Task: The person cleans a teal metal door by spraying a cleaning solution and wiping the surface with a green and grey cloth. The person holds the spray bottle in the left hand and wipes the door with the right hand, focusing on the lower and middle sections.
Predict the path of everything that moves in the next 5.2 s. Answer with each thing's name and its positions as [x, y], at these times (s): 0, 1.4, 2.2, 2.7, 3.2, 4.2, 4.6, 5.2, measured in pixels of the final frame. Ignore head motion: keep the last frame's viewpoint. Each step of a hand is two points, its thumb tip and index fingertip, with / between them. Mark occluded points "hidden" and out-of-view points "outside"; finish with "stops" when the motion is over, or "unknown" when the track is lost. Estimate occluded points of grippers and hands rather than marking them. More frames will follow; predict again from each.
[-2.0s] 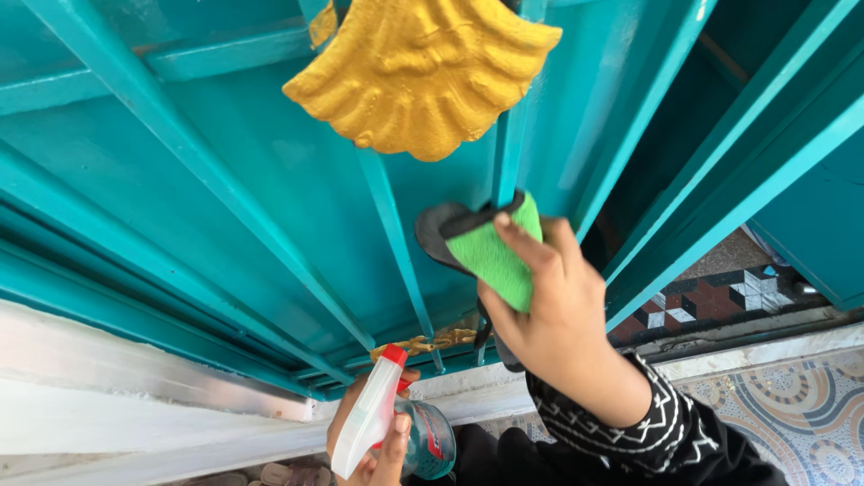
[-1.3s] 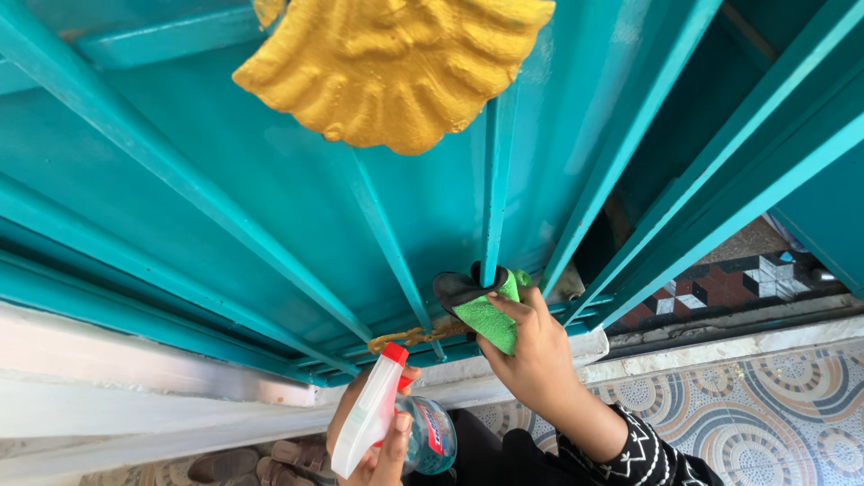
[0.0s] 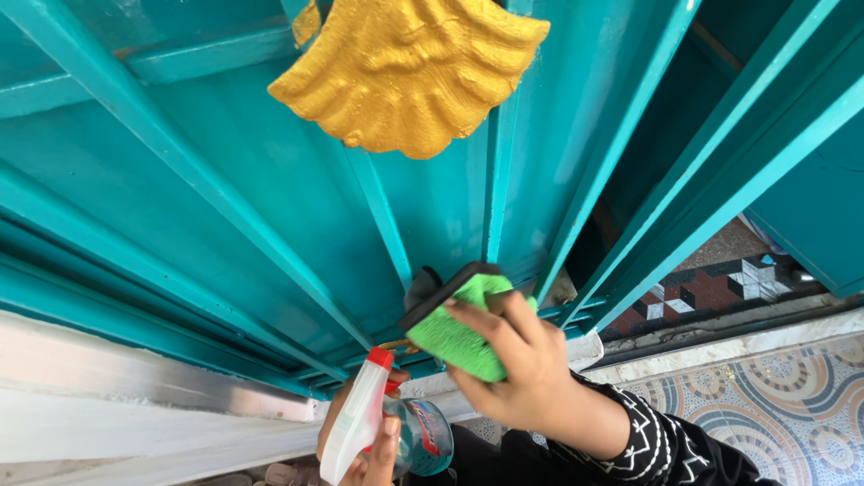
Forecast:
spray bottle with red nozzle: [387, 423] [357, 436] [355, 443] [350, 446] [364, 447] [451, 380] [456, 370] [447, 384]
green and grey cloth: [459, 321] [424, 288] [428, 328] [395, 233] [428, 328] [532, 373] [603, 427] [545, 374]
left hand: [393, 414]/[373, 373] [364, 428]/[352, 390] [362, 429]/[354, 394] [357, 436]/[341, 394] [373, 432]/[365, 395] [466, 356]/[459, 326] [469, 343]/[466, 319] [459, 365]/[454, 334]
right hand: [456, 359]/[455, 304] [429, 316]/[423, 258] [443, 366]/[431, 320] [400, 269]/[375, 187] [433, 362]/[409, 315] [559, 423]/[570, 380] [640, 452]/[671, 443] [552, 396]/[580, 351]

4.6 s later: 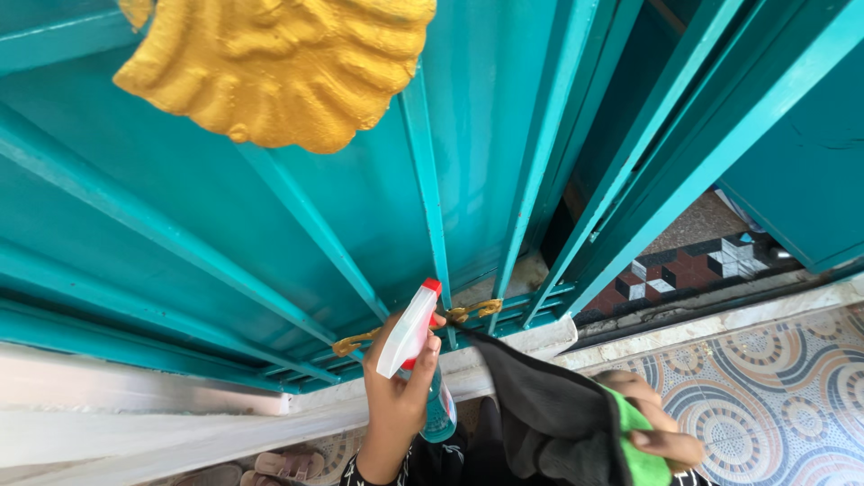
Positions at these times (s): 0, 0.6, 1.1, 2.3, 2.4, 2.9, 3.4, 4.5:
spray bottle with red nozzle: [424, 364] [415, 379] [367, 416] [369, 415] [365, 416] [352, 419] [332, 435] [321, 444]
green and grey cloth: [574, 416] [518, 364] [433, 269] [447, 311] [440, 316] [430, 340] [392, 339] [302, 230]
left hand: [436, 337]/[435, 313] [427, 360]/[423, 328] [380, 404]/[367, 361] [381, 405]/[374, 364] [376, 408]/[368, 365] [356, 408]/[345, 366] [335, 431]/[323, 384] [327, 434]/[313, 393]
right hand: [610, 439]/[640, 429] [526, 386]/[552, 340] [429, 283]/[431, 226] [444, 357]/[439, 302] [435, 353]/[432, 304] [421, 366]/[416, 314] [393, 382]/[387, 324] [324, 248]/[317, 167]

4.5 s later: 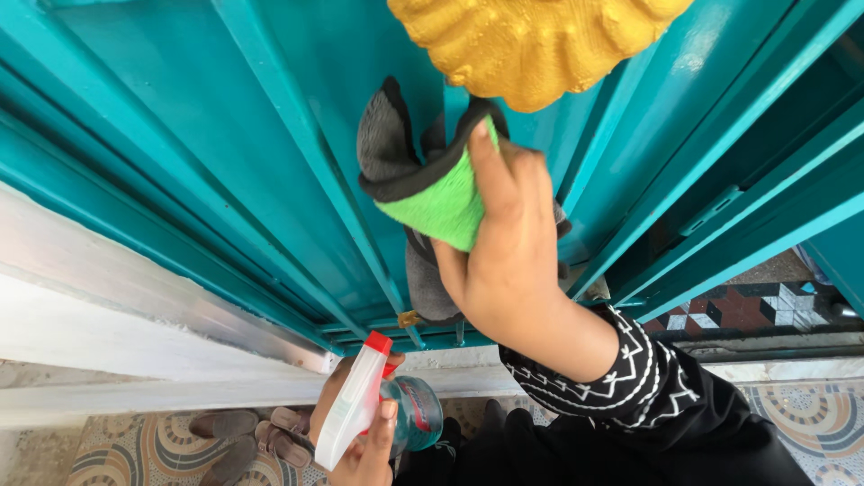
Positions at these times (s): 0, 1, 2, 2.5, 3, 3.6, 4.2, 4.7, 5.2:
spray bottle with red nozzle: [379, 405] [399, 421] [371, 422] [347, 422] [347, 428] [350, 423] [344, 420] [348, 414] [340, 415]
green and grey cloth: [435, 189] [451, 301] [455, 341] [401, 305] [299, 167] [394, 298] [314, 192] [336, 213] [394, 302]
left hand: [388, 396]/[374, 356] [413, 416]/[400, 373] [371, 416]/[361, 373] [350, 419]/[341, 376] [356, 421]/[345, 373] [358, 417]/[348, 375] [353, 415]/[342, 371] [359, 409]/[348, 365] [349, 403]/[339, 367]
right hand: [438, 212]/[483, 126] [453, 325]/[454, 291] [443, 370]/[441, 314] [396, 330]/[404, 269] [314, 206]/[286, 80] [390, 323]/[404, 277] [328, 234]/[332, 144] [337, 260]/[348, 174] [391, 330]/[405, 276]

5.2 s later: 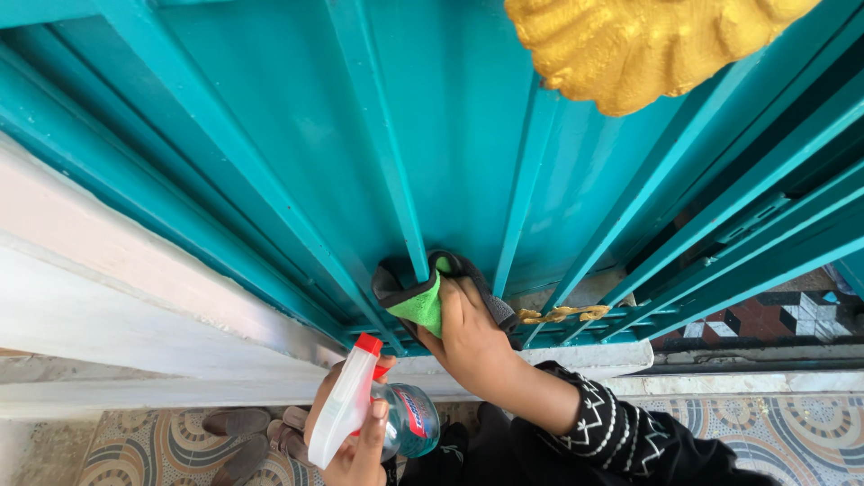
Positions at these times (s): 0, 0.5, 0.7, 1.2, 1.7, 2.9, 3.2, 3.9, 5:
spray bottle with red nozzle: [373, 409] [369, 413] [368, 414] [371, 412] [371, 414] [378, 412] [377, 415] [362, 423] [372, 415]
green and grey cloth: [425, 297] [422, 272] [410, 215] [422, 270] [424, 286] [428, 289] [430, 294] [401, 194] [389, 173]
left hand: [382, 397]/[370, 360] [376, 405]/[363, 364] [375, 406]/[358, 365] [379, 403]/[366, 361] [369, 402]/[365, 365] [387, 404]/[377, 362] [385, 408]/[375, 365] [371, 415]/[353, 372] [379, 412]/[365, 365]
right hand: [421, 325]/[438, 271] [416, 299]/[437, 235] [405, 249]/[420, 175] [412, 298]/[429, 246] [420, 318]/[435, 261] [413, 333]/[436, 264] [452, 335]/[424, 282] [422, 261]/[387, 170] [419, 255]/[389, 157]

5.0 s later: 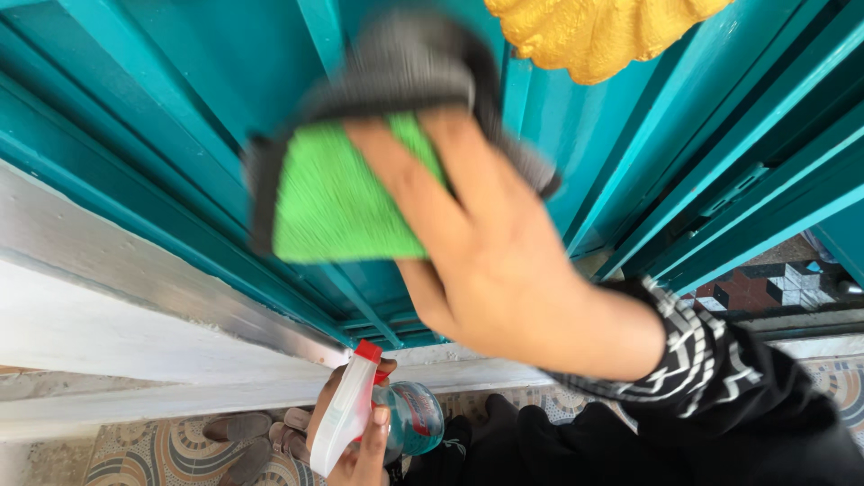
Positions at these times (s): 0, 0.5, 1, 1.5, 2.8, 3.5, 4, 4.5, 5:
spray bottle with red nozzle: [375, 410] [374, 414] [382, 410] [366, 408] [347, 395] [319, 431] stops
green and grey cloth: [378, 162] [389, 182] [437, 306] [439, 314] [424, 342] [311, 296] [162, 187] [377, 323] [358, 322]
left hand: [383, 407]/[366, 362] [383, 410]/[369, 365] [389, 402]/[379, 362] [367, 396]/[352, 359] [355, 373]/[341, 340] [329, 411]/[314, 374] [328, 416]/[319, 375] [325, 425]/[318, 386] [327, 421]/[320, 383]
right hand: [414, 245]/[376, 145] [408, 263]/[373, 166] [460, 341]/[423, 298] [458, 362]/[423, 309] [430, 366]/[405, 312] [354, 316]/[304, 250] [243, 246]/[106, 134] [401, 340]/[366, 305] [390, 338]/[338, 297]

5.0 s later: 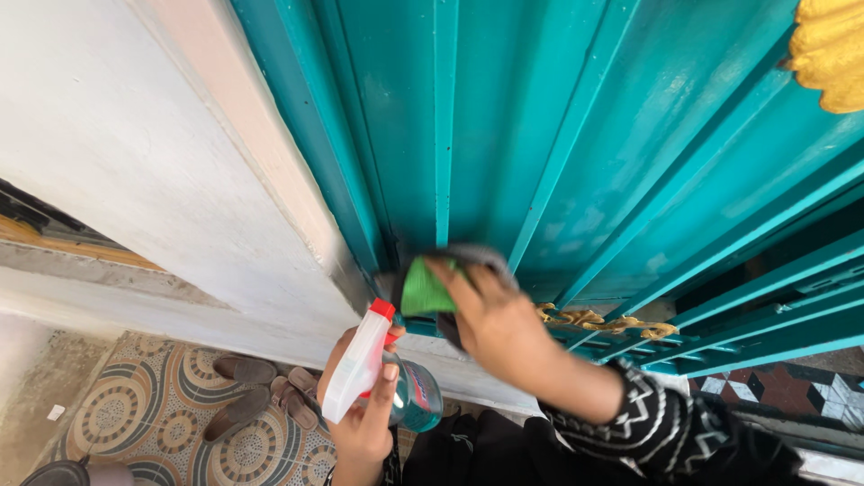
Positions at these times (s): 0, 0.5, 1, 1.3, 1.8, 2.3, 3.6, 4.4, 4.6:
green and grey cloth: [439, 283] [397, 78] [415, 203] [425, 282] [434, 295] [421, 122] [432, 291] [413, 178] [422, 242]
left hand: [392, 363]/[389, 328] [394, 368]/[384, 326] [394, 364]/[384, 327] [396, 366]/[391, 329] [410, 364]/[405, 327] [409, 365]/[400, 323] [397, 368]/[393, 330] stops
right hand: [460, 308]/[432, 254] [434, 132]/outside [417, 248]/[422, 174] [434, 312]/[432, 273] [453, 324]/[424, 283] [441, 177]/[439, 94] [451, 315]/[428, 270] [383, 215]/[409, 137] [404, 272]/[413, 212]

